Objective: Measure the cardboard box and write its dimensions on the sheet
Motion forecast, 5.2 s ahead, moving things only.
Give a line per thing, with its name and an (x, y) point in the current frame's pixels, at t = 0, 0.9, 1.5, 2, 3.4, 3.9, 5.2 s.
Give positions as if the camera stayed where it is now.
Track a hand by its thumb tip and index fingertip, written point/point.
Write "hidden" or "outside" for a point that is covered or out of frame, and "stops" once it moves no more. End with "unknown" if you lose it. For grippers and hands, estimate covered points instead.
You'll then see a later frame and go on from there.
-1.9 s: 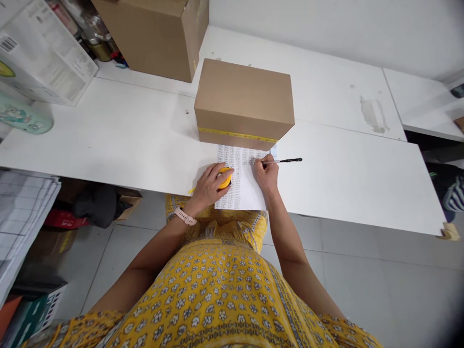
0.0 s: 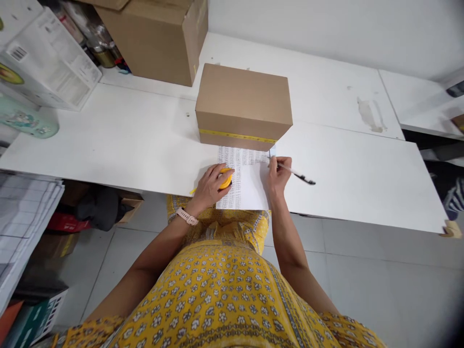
cardboard box with yellow tape: (244, 105) (244, 105) (244, 105) (244, 105) (267, 133) stops
yellow tape measure: (225, 179) (236, 201) (183, 99) (186, 70) (207, 115) (210, 101) (198, 94)
black and clear pen: (293, 172) (309, 197) stops
left hand: (229, 185)/(234, 171) (243, 215)/(244, 179) (189, 98)/(181, 72) (198, 51)/(193, 56) (219, 97)/(214, 99) (223, 85)/(215, 72) (207, 79)/(206, 72)
right hand: (276, 158)/(275, 163) (255, 194)/(247, 187) (316, 105)/(313, 111) (292, 103)/(290, 111) (325, 121)/(326, 133) (329, 125)/(330, 127) (315, 123)/(301, 135)

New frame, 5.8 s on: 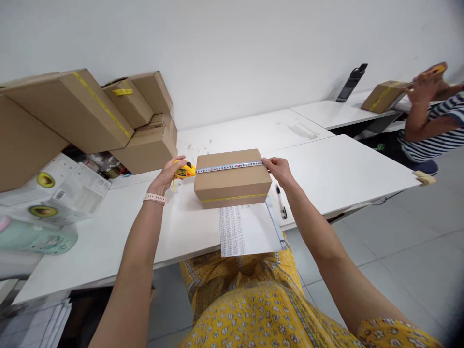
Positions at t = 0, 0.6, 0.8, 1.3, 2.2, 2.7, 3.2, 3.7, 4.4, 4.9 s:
cardboard box with yellow tape: (232, 177) (232, 177) (232, 177) (232, 177) (232, 177) (232, 177) (232, 177) (228, 174) (223, 162) (222, 163)
yellow tape measure: (185, 171) (196, 186) (221, 229) (238, 191) (238, 197) (242, 217) (194, 208) (194, 202) (238, 219) (240, 220)
left hand: (188, 163)/(187, 159) (204, 186)/(206, 178) (223, 215)/(228, 209) (239, 174)/(239, 181) (237, 181)/(239, 188) (240, 201)/(240, 206) (191, 201)/(190, 198) (197, 192)/(193, 186) (241, 212)/(234, 208) (246, 213)/(239, 208)
right hand: (261, 158)/(265, 167) (255, 150)/(252, 155) (238, 156)/(236, 164) (230, 147)/(230, 153) (230, 150)/(231, 153) (229, 147)/(231, 151) (272, 171)/(267, 163) (248, 146)/(247, 150) (244, 142)/(227, 134) (239, 143)/(225, 139)

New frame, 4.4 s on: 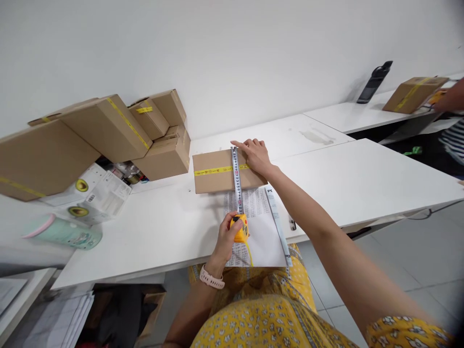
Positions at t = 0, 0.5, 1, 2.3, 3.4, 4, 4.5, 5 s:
cardboard box with yellow tape: (229, 170) (229, 170) (231, 183) (230, 171) stops
yellow tape measure: (240, 227) (243, 228) (234, 241) (237, 239) (233, 206) stops
black and clear pen: (291, 221) (291, 221) (291, 221) (291, 221) (282, 198) (261, 198) stops
left hand: (243, 220)/(238, 216) (249, 222)/(243, 215) (238, 240)/(232, 224) (244, 250)/(244, 225) (273, 258)/(270, 227) (273, 247)/(269, 223) stops
right hand: (249, 151)/(233, 143) (244, 152)/(231, 147) (238, 170)/(239, 161) (261, 236)/(257, 227) (288, 206)/(288, 199) (273, 195)/(265, 202) (258, 202)/(263, 205) (259, 203)/(265, 207)

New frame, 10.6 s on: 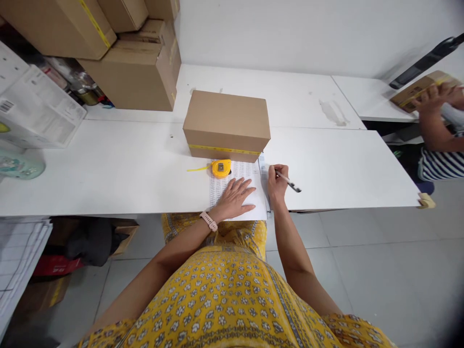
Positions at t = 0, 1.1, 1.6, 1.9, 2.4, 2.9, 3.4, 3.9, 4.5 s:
yellow tape measure: (221, 168) (238, 175) (182, 109) (176, 104) (169, 98) (168, 102) (170, 104) (199, 130) (233, 162)
black and clear pen: (286, 180) (287, 192) stops
left hand: (254, 206)/(254, 189) (239, 176)/(234, 160) (186, 107)/(179, 97) unknown
right hand: (273, 167)/(272, 170) (265, 166)/(247, 173) (290, 111)/(286, 126) (274, 108)/(274, 118) (260, 110)/(262, 122) (260, 110)/(263, 123) (270, 97)/(270, 111) (250, 84)/(249, 82) (240, 99)/(235, 95)

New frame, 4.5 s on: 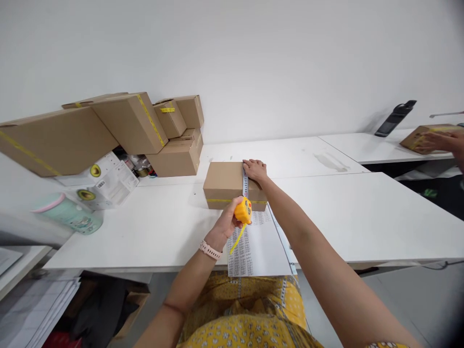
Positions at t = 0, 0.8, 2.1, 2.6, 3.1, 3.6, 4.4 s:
cardboard box with yellow tape: (234, 186) (234, 186) (237, 174) (237, 176) (238, 189) stops
yellow tape measure: (244, 211) (202, 201) (240, 229) (241, 232) (239, 252) (242, 266) (236, 236)
black and clear pen: (293, 236) (293, 236) (293, 236) (293, 236) (293, 236) (293, 236) (293, 224)
left hand: (244, 195)/(247, 204) (205, 195)/(201, 194) (242, 226)/(241, 219) (245, 231)/(240, 219) (244, 259)/(241, 238) (249, 280)/(246, 252) (242, 247)/(235, 220)
right hand: (246, 164)/(242, 162) (277, 176)/(273, 173) (254, 160)/(243, 154) (255, 160)/(244, 155) (254, 184)/(252, 175) (284, 176)/(274, 171) (288, 221)/(294, 217)

